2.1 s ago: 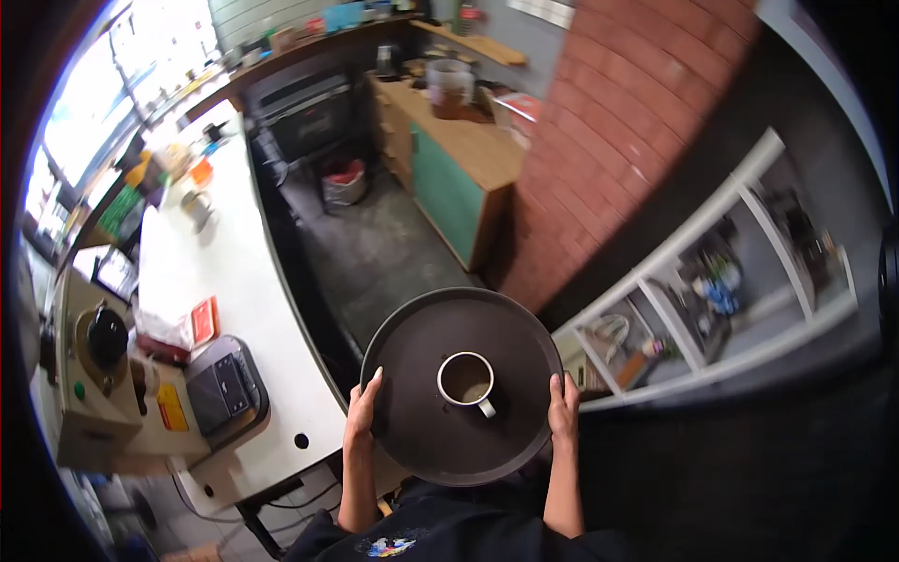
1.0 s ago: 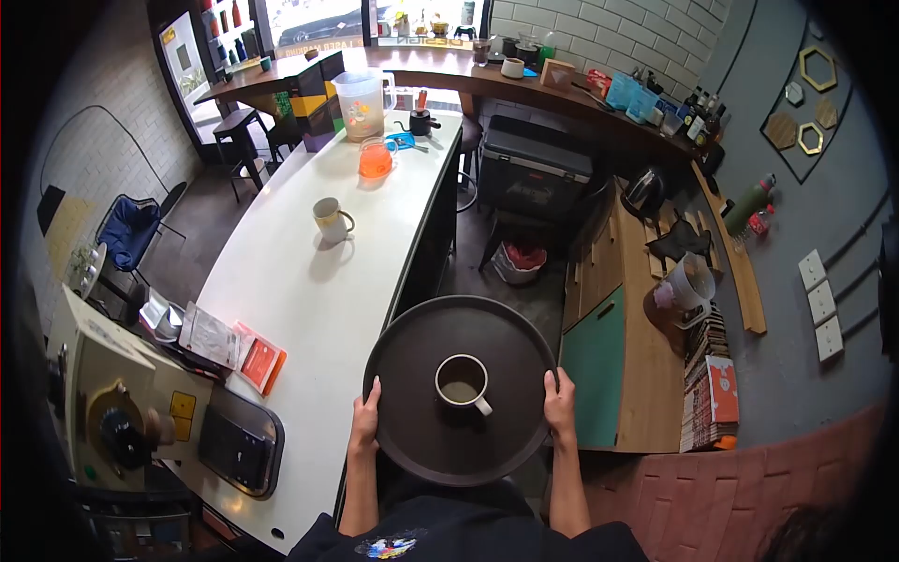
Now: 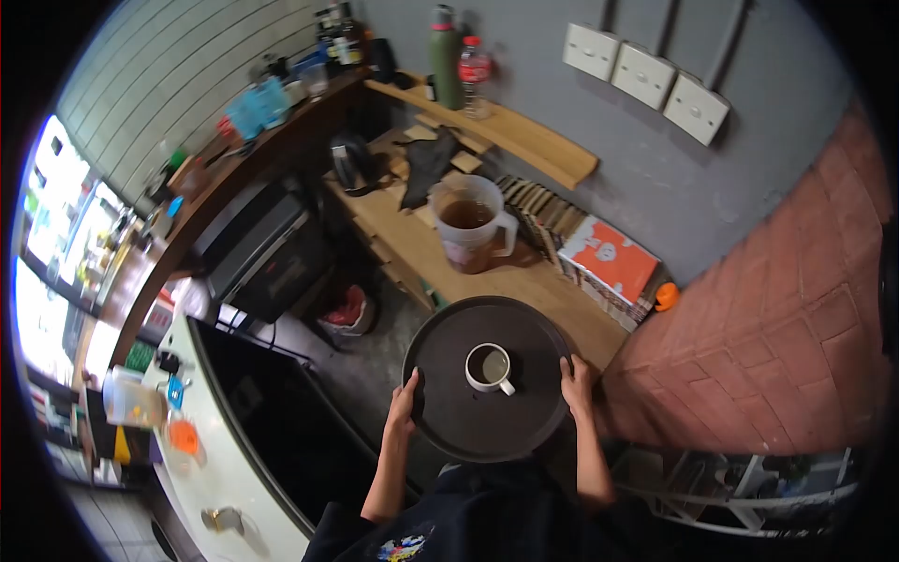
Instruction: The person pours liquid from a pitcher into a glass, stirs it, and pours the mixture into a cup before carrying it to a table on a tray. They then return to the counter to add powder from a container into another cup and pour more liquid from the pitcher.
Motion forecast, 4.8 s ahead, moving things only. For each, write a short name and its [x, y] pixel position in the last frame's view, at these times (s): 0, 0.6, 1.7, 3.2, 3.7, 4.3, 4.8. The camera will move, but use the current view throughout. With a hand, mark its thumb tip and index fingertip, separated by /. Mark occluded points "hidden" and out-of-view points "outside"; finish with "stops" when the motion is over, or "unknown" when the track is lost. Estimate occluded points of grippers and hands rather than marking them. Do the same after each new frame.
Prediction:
round dark brown tray: [489, 378] [534, 346] [546, 326] stops
plain white mug: [487, 368] [539, 341] [510, 324] [271, 553] outside stops
patterned mug with dark handle: [221, 520] [221, 520] [221, 520] [221, 520] [220, 521] [220, 511] [220, 497]
left hand: [414, 371]/[427, 379] [479, 322]/[480, 340] [425, 381]/[424, 383] [275, 541]/outside outside [224, 501]/[214, 520] [226, 491]/[206, 500]
right hand: [562, 356]/[567, 361] [594, 354]/[599, 354] [508, 339]/[505, 344] [270, 540]/[274, 537] [232, 513]/[228, 507] [229, 497]/[234, 498] [233, 487]/[235, 486]

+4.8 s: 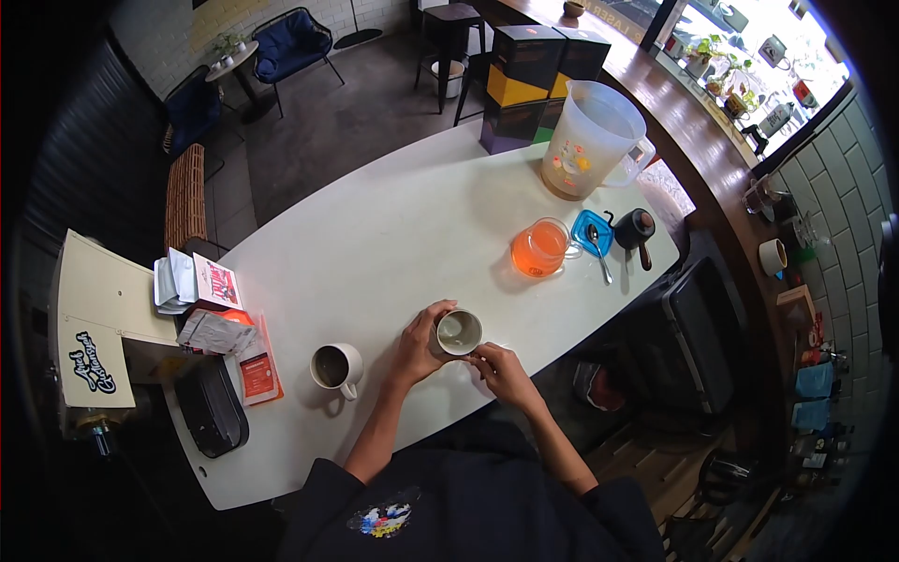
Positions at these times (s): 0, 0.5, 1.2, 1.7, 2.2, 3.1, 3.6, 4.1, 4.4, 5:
patterned mug with dark handle: [457, 333] [450, 328] [444, 317] [445, 315] [502, 346] [702, 456] [741, 415] [769, 408] [784, 409] [783, 417]
left hand: [468, 354]/[451, 304] [464, 351]/[451, 300] [459, 340]/[442, 290] [470, 329]/[443, 296] [529, 354]/[517, 317] [691, 478]/[713, 453] [731, 437]/[745, 420] [761, 428]/[772, 415] [777, 429]/[786, 412] [777, 436]/[788, 418]
right hand: [471, 359]/[472, 356] [477, 355]/[475, 348] [471, 364]/[472, 344] [487, 388]/[492, 363] [547, 389]/[549, 373] [690, 465]/[694, 458] [731, 448]/[729, 445] [813, 445]/[814, 443] [830, 413]/[833, 412] [827, 401]/[827, 402]

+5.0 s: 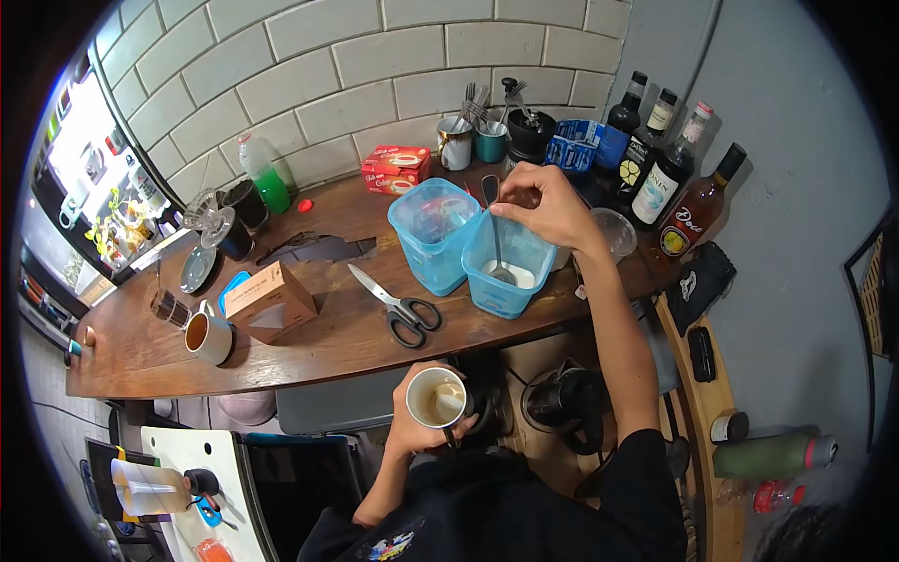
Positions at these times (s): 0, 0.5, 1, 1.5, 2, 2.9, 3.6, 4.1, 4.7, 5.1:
patterned mug with dark handle: [437, 399] [433, 397] [438, 404] [439, 406] [435, 409] [429, 410] [432, 411] [430, 410] [428, 404] [429, 382]
long metal spoon: [496, 232] [524, 233] [514, 246] [545, 234] [530, 240] [538, 235] [533, 236] [542, 233] [559, 228] [563, 248]
left hand: [472, 420]/[454, 374] [469, 417]/[449, 373] [471, 426]/[450, 378] [469, 428]/[450, 382] [467, 430]/[446, 385] [460, 430]/[440, 386] [461, 433]/[443, 388] [460, 431]/[441, 386] [460, 426]/[439, 381] [459, 406]/[435, 361]
right hand: [493, 209]/[503, 202] [528, 205]/[540, 210] [518, 228]/[523, 233] [567, 200]/[562, 213] [544, 210]/[543, 219] [553, 203]/[549, 222] [543, 206]/[541, 219] [558, 200]/[554, 216] [610, 187]/[600, 202] [644, 196]/[629, 211]

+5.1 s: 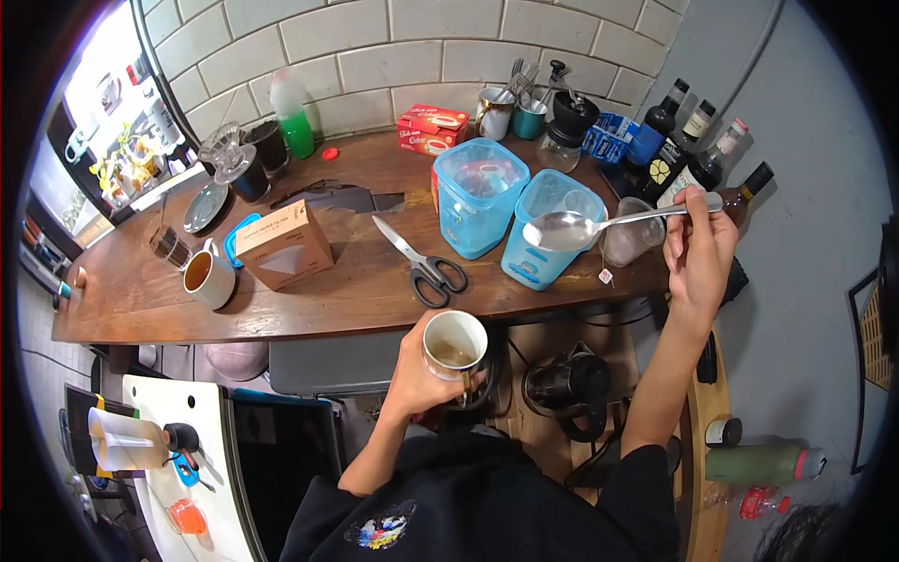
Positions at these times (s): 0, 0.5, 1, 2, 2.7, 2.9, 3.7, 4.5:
patterned mug with dark handle: [454, 344] [457, 339] [449, 352] [344, 450] outside outside [203, 520] [206, 512]
long metal spoon: [621, 219] [544, 285] [625, 220] [601, 215] hidden hidden hidden hidden
small black gooseneck kettle: [180, 438] [180, 438] [180, 438] [180, 438] [180, 438] [180, 438] [180, 430] [164, 456]
left hand: [482, 373]/[462, 323] [485, 370]/[467, 315] [475, 376]/[456, 318] [382, 461]/[343, 421] outside outside [212, 515]/[191, 506] [215, 508]/[194, 500]
right hand: [693, 188]/[677, 199] [595, 254]/[581, 264] [707, 211]/[687, 211] [625, 192]/[659, 184] [215, 491]/[188, 461] [197, 466]/[165, 436] [199, 437]/[163, 423] [181, 459]/[147, 455]

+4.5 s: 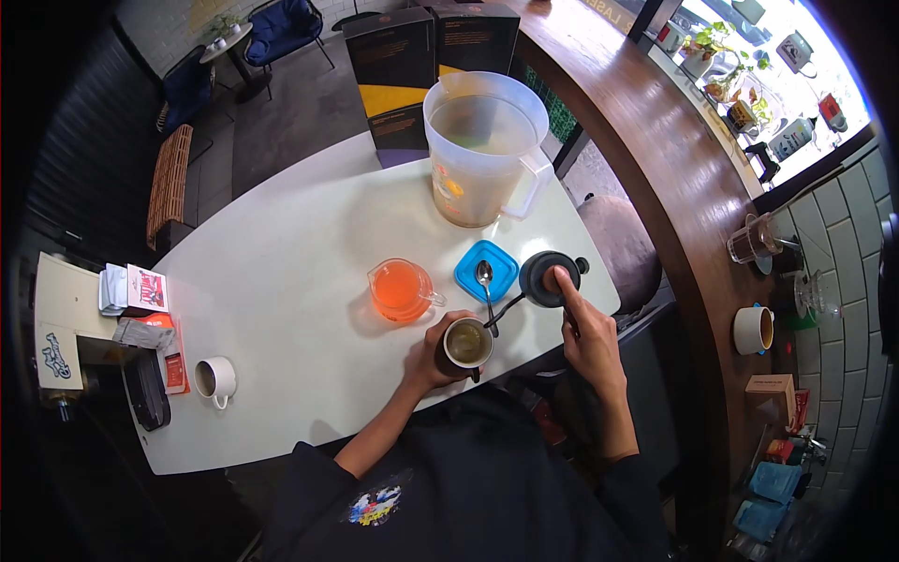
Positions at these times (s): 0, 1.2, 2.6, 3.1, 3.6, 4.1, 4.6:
patterned mug with dark handle: [465, 346] [470, 343] [471, 342] [471, 340] [474, 340] [509, 308] [520, 297]
small black gooseneck kettle: [548, 278] [556, 277] [560, 272] [567, 271] [561, 275] [627, 250] [655, 256]
left hand: [487, 363]/[473, 321] [493, 359]/[480, 316] [492, 366]/[480, 315] [493, 359]/[481, 316] [495, 359]/[482, 314] [529, 325]/[517, 278] [538, 315]/[527, 269]
right hand: [571, 323]/[563, 268] [582, 322]/[550, 279] [587, 321]/[558, 273] [591, 317]/[562, 273] [590, 318]/[558, 276] [642, 301]/[633, 249] [655, 301]/[667, 252]

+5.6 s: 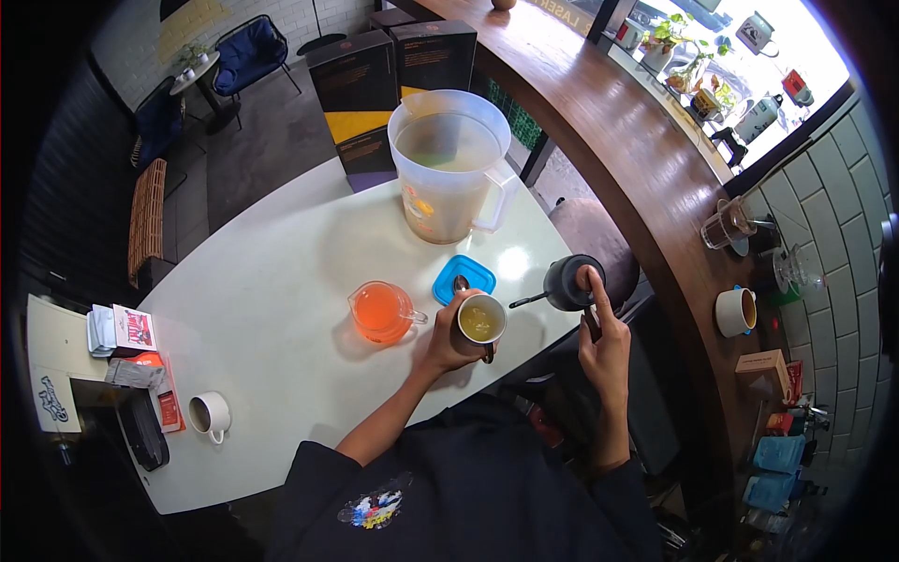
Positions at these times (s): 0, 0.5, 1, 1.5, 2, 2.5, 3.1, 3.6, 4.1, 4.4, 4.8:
patterned mug with dark handle: [479, 322] [479, 323] [479, 321] [481, 322] [475, 328] [471, 329] [449, 350] [362, 361] [299, 267] [319, 252] [324, 249]
small black gooseneck kettle: [573, 282] [574, 273] [574, 274] [574, 277] [562, 285] [548, 281] [533, 289] stops
translucent pitcher with flower print: [448, 166] [448, 166] [448, 166] [448, 166] [448, 166] [448, 166] [448, 166] [447, 170] [420, 152] [377, 164] [356, 169]
left hand: [498, 339]/[484, 298] [498, 341]/[484, 297] [498, 338]/[485, 296] [498, 339]/[486, 296] [496, 341]/[483, 303] [492, 347]/[478, 302] [473, 368]/[452, 323] [395, 371]/[360, 334] [329, 280]/[294, 246] [346, 264]/[314, 232] [351, 262]/[320, 229]
right hand: [588, 322]/[596, 268] [590, 315]/[577, 269] [592, 318]/[582, 267] [590, 321]/[584, 269] [575, 317]/[587, 267] [555, 313]/[570, 267] [532, 223]/[536, 198] [516, 151]/[513, 187] [466, 78]/[490, 112] [387, 84]/[420, 87] [336, 105]/[376, 98]

